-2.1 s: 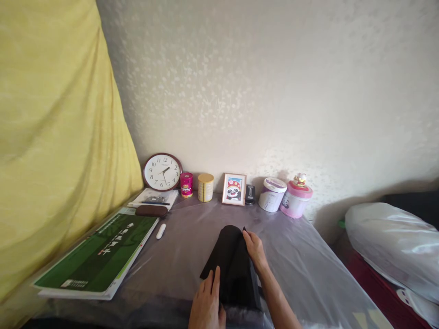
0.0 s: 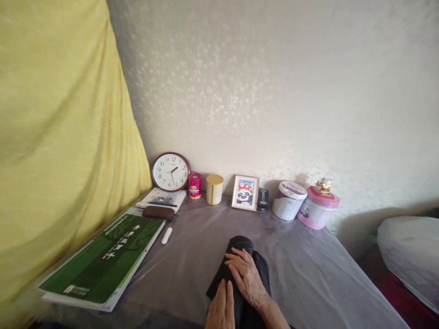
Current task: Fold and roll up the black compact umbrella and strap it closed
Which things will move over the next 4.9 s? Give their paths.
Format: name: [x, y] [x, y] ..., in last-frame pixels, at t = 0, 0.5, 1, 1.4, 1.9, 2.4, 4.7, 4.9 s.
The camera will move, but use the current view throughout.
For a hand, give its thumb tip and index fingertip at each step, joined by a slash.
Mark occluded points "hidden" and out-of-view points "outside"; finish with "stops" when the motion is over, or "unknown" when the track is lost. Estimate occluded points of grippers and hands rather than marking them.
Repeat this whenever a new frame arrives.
left hand: [225, 309]/[229, 284] [221, 311]/[229, 282] outside/[227, 279] outside/[227, 281] outside/[227, 282] outside/[225, 281] outside/[218, 293] outside/[219, 292]
right hand: [232, 266]/[224, 265] [241, 237]/[236, 235] [273, 264]/[268, 263] [265, 255]/[261, 262] [263, 251]/[258, 257] [265, 249]/[260, 258] [243, 240]/[237, 233] [238, 254]/[228, 253]

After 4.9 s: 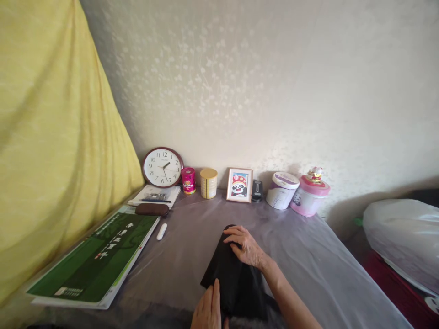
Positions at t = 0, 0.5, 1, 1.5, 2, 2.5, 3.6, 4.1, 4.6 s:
black compact umbrella: [231, 270] [231, 272] [231, 274] [230, 273] [229, 272] [231, 271] [242, 265] [241, 269] [241, 272]
left hand: [215, 320]/[216, 282] [215, 323]/[217, 280] [215, 324]/[222, 279] [214, 320]/[225, 278] [215, 318]/[218, 279] [216, 317]/[214, 279] [219, 306]/[219, 288] unknown
right hand: [233, 244]/[224, 244] [229, 248]/[219, 248] [227, 249]/[223, 253] [220, 250]/[215, 254] [228, 261]/[219, 254] [237, 244]/[231, 238] [271, 259]/[264, 256] unknown

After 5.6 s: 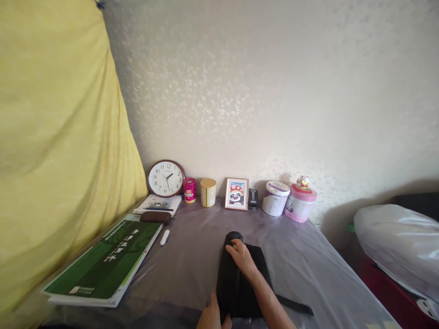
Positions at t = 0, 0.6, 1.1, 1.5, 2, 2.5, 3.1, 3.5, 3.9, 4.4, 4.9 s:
right hand: [228, 246]/[228, 242] [224, 252]/[220, 255] [227, 249]/[221, 251] [236, 234]/[233, 231] [266, 257]/[262, 264] [248, 251]/[246, 253] [227, 248]/[228, 244] [224, 249]/[222, 249] [223, 253]/[219, 255] [226, 250]/[219, 253] [252, 236]/[249, 235]

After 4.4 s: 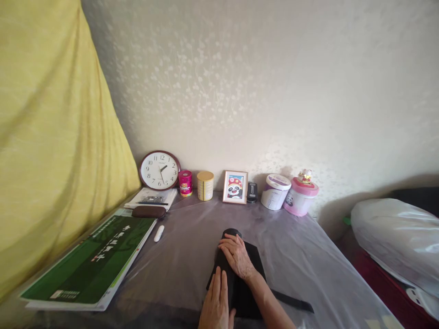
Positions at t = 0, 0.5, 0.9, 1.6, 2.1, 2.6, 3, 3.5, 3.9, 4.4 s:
left hand: [224, 312]/[225, 274] [226, 309]/[223, 271] [226, 316]/[222, 271] [218, 323]/[221, 272] [219, 319]/[219, 283] [226, 313]/[228, 281] [222, 318]/[222, 275] [222, 317]/[222, 273] [224, 314]/[222, 272] [218, 319]/[220, 273]
right hand: [224, 247]/[217, 250] [252, 231]/[248, 229] [257, 250]/[254, 253] [236, 239]/[235, 236] [223, 242]/[223, 238] [221, 249]/[217, 255] [222, 259]/[216, 260] [229, 231]/[223, 230] [259, 244]/[253, 247] [249, 253]/[249, 251]

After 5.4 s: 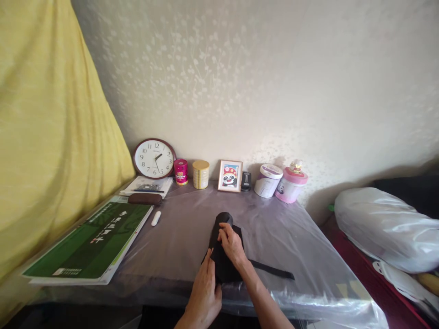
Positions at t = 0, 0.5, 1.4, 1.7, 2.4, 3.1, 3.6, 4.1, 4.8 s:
left hand: [214, 284]/[215, 254] [212, 284]/[214, 251] [214, 284]/[213, 252] [213, 282]/[212, 251] [212, 280]/[209, 250] [208, 277]/[207, 250] [207, 279]/[205, 251] [206, 277]/[203, 250] [205, 282]/[209, 250]
right hand: [222, 230]/[219, 226] [217, 234]/[213, 230] [228, 216]/[225, 213] [245, 225]/[240, 225] [235, 231]/[228, 227] [225, 243]/[215, 239] [219, 243]/[214, 246] [211, 239]/[207, 240] [211, 223]/[208, 229]

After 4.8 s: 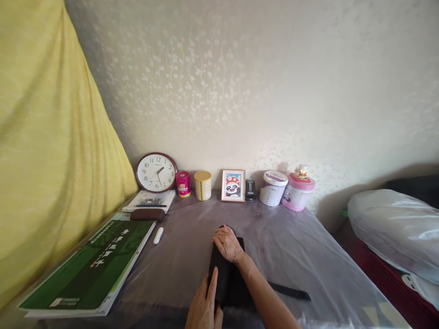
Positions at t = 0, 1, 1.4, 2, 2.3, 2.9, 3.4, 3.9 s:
left hand: [211, 309]/[214, 270] [212, 303]/[211, 268] [212, 302]/[210, 268] [209, 299]/[207, 267] [206, 297]/[206, 271] [208, 301]/[211, 265] [210, 302]/[210, 266] [210, 298]/[209, 266]
right hand: [216, 238]/[212, 245] [240, 245]/[234, 242] [236, 247]/[230, 239] [226, 259]/[218, 260] [218, 255]/[212, 259] [211, 255]/[204, 253] [215, 233]/[210, 236] [247, 239]/[241, 234]

